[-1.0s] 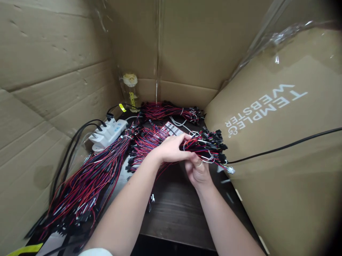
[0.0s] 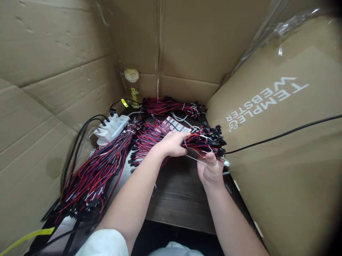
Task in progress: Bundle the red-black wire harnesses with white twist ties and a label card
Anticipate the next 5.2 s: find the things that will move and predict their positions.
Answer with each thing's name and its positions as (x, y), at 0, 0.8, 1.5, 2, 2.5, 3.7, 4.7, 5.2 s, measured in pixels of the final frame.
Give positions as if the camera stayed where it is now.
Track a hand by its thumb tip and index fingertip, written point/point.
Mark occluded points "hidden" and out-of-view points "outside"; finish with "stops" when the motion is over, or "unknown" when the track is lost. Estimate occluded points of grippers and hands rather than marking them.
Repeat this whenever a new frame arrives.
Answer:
red-black wire harness bundle: (174, 141) (172, 139) (169, 134) (171, 134) hidden (168, 132) (165, 130) (168, 129)
thin white tie: (198, 160) (211, 158) (197, 167) (208, 157) (208, 151) (184, 146) (194, 142) (202, 148)
left hand: (185, 150)/(193, 144) (183, 146)/(189, 138) (182, 141)/(184, 136) (182, 142)/(185, 137) unknown
right hand: (207, 148)/(209, 128) (222, 151)/(217, 132) (194, 153)/(211, 148) (210, 160)/(212, 151) (213, 152)/(211, 151) (179, 152)/(174, 143) (192, 145)/(198, 137) (208, 144)/(224, 121)

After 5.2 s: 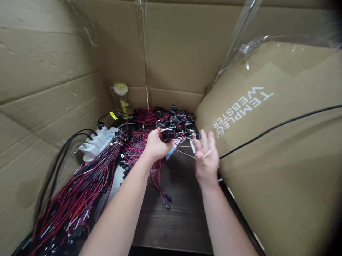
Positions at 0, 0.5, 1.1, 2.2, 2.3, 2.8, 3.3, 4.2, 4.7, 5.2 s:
red-black wire harness bundle: (158, 139) (159, 143) (157, 139) (157, 140) (158, 139) (159, 140) (160, 144) (161, 146) (161, 147) (159, 150)
thin white tie: (191, 156) (200, 156) (197, 145) hidden hidden (174, 141) (174, 136) (173, 138) (171, 136) (170, 133)
left hand: (174, 142)/(174, 139) (181, 152)/(180, 146) (171, 145)/(166, 143) (178, 147)/(179, 142) (177, 147)/(178, 138) (168, 146)/(168, 143) (172, 127)/(173, 125) (170, 136)/(179, 130) (181, 139)/(181, 137) (181, 141)/(175, 151)
right hand: (195, 152)/(210, 128) (197, 152)/(205, 114) (197, 137)/(206, 123) (162, 132)/(172, 122) (166, 130)/(172, 124) (171, 129)/(174, 128) (172, 131)/(178, 126) (173, 134)/(178, 130) (171, 129)/(177, 132) (171, 124)/(172, 124)

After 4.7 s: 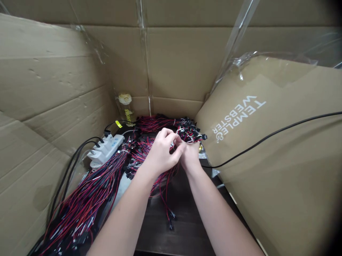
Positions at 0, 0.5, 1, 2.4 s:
thin white tie: (172, 142) (171, 140) (168, 137) (175, 142)
left hand: (182, 145)/(182, 143) (181, 148)/(176, 157) (183, 124)/(166, 121) (171, 134)/(169, 134)
right hand: (172, 136)/(178, 138) (172, 131)/(173, 131) (158, 139)/(164, 128) (177, 138)/(180, 137)

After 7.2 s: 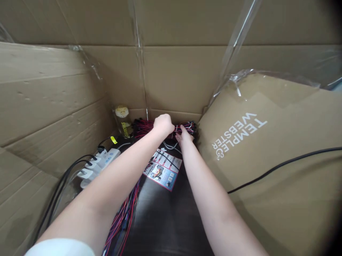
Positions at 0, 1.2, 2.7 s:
left hand: (175, 127)/(171, 123) (179, 120)/(176, 119) (158, 147)/(158, 138)
right hand: (183, 127)/(182, 129) (183, 128)/(181, 130) (176, 126)/(175, 129)

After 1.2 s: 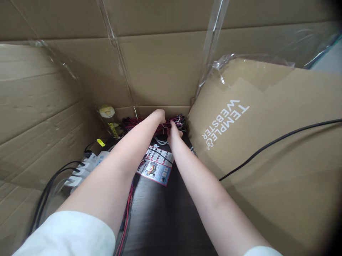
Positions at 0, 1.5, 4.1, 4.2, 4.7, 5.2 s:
red, black and blue wire harness bundle: (128, 203) (128, 203) (165, 209) (164, 211) (154, 236) (159, 231)
single loose red-black wire: hidden hidden (75, 222) (69, 219) (59, 240) (59, 240)
left hand: (169, 114)/(166, 114) (149, 145)/(149, 135) (84, 223)/(84, 214) (83, 220)/(79, 213) (139, 190)/(154, 197) (148, 204)/(151, 192)
right hand: (173, 122)/(172, 124) (165, 121)/(164, 124) (166, 177)/(166, 179) (165, 179)/(165, 180) (146, 217)/(142, 205) (146, 207)/(144, 198)

